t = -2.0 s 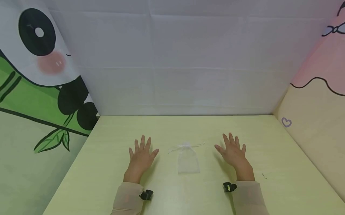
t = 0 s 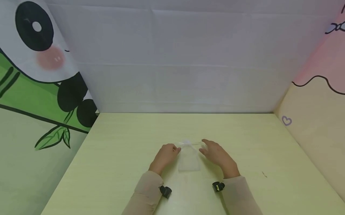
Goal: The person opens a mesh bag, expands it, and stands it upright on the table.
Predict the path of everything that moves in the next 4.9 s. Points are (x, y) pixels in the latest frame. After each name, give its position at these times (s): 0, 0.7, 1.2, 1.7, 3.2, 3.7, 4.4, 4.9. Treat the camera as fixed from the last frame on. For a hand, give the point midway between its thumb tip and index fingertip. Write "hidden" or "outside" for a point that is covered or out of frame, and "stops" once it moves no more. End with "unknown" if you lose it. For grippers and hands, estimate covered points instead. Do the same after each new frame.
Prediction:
left hand: (175, 150) (178, 148) (180, 148) (181, 145) (176, 138) (178, 137) stops
right hand: (196, 144) (189, 144) (188, 143) (189, 138) (196, 138) (197, 138) (198, 137) (196, 134)

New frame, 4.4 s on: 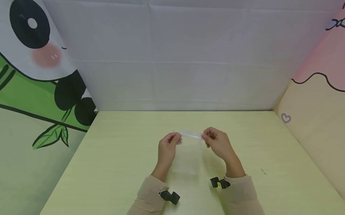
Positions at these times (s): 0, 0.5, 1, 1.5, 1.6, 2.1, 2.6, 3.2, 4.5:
white mesh drawstring bag: (188, 153) (187, 151) (187, 150) (188, 153) (188, 153) (187, 152) (186, 150) (189, 150) (196, 146)
right hand: (197, 136) (195, 132) (194, 140) (196, 139) (196, 139) (195, 141) (194, 143) (198, 139) (197, 135)

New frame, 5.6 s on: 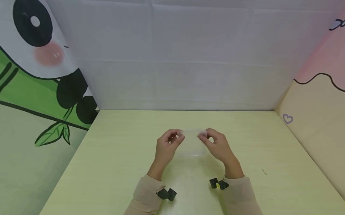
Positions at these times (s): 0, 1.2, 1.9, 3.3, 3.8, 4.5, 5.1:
white mesh drawstring bag: (191, 144) (190, 147) (191, 152) (194, 153) (191, 151) (192, 153) (195, 155)
left hand: (178, 135) (178, 134) (177, 135) (185, 142) stops
right hand: (195, 137) (196, 134) (196, 136) (193, 142) (191, 143) (194, 138) (191, 141)

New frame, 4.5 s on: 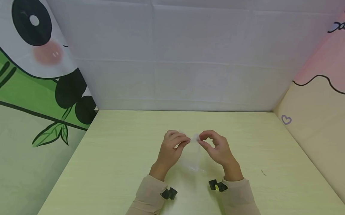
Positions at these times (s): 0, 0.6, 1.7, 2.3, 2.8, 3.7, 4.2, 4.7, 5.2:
white mesh drawstring bag: (191, 153) (195, 155) (193, 158) (196, 155) (196, 156) (198, 159) (193, 158) (193, 157) (197, 158)
right hand: (194, 139) (191, 142) (193, 144) (193, 142) (192, 143) stops

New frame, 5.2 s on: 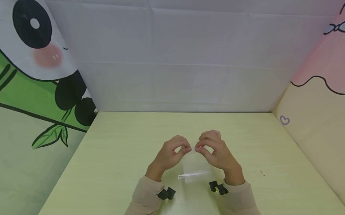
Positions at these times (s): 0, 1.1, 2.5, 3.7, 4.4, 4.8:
white mesh drawstring bag: (195, 162) (193, 162) (194, 158) (188, 167) (190, 168) (193, 167)

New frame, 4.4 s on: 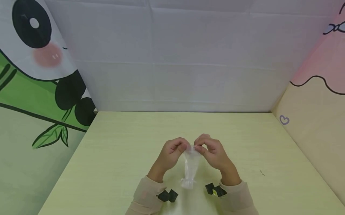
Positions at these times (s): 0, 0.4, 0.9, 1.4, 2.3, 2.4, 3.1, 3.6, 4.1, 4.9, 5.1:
white mesh drawstring bag: (191, 166) (194, 165) (195, 166) (191, 166) (193, 165) (193, 165) (194, 164) (190, 155) (188, 142) (191, 133) (190, 134)
left hand: (183, 148) (183, 148) (185, 146) (180, 144) (180, 144) (180, 144) (181, 141) (178, 133) stops
right hand: (191, 149) (193, 146) (192, 145) (191, 147) (196, 146) (197, 146) (197, 146) (195, 144) (192, 142) (194, 138) (193, 136)

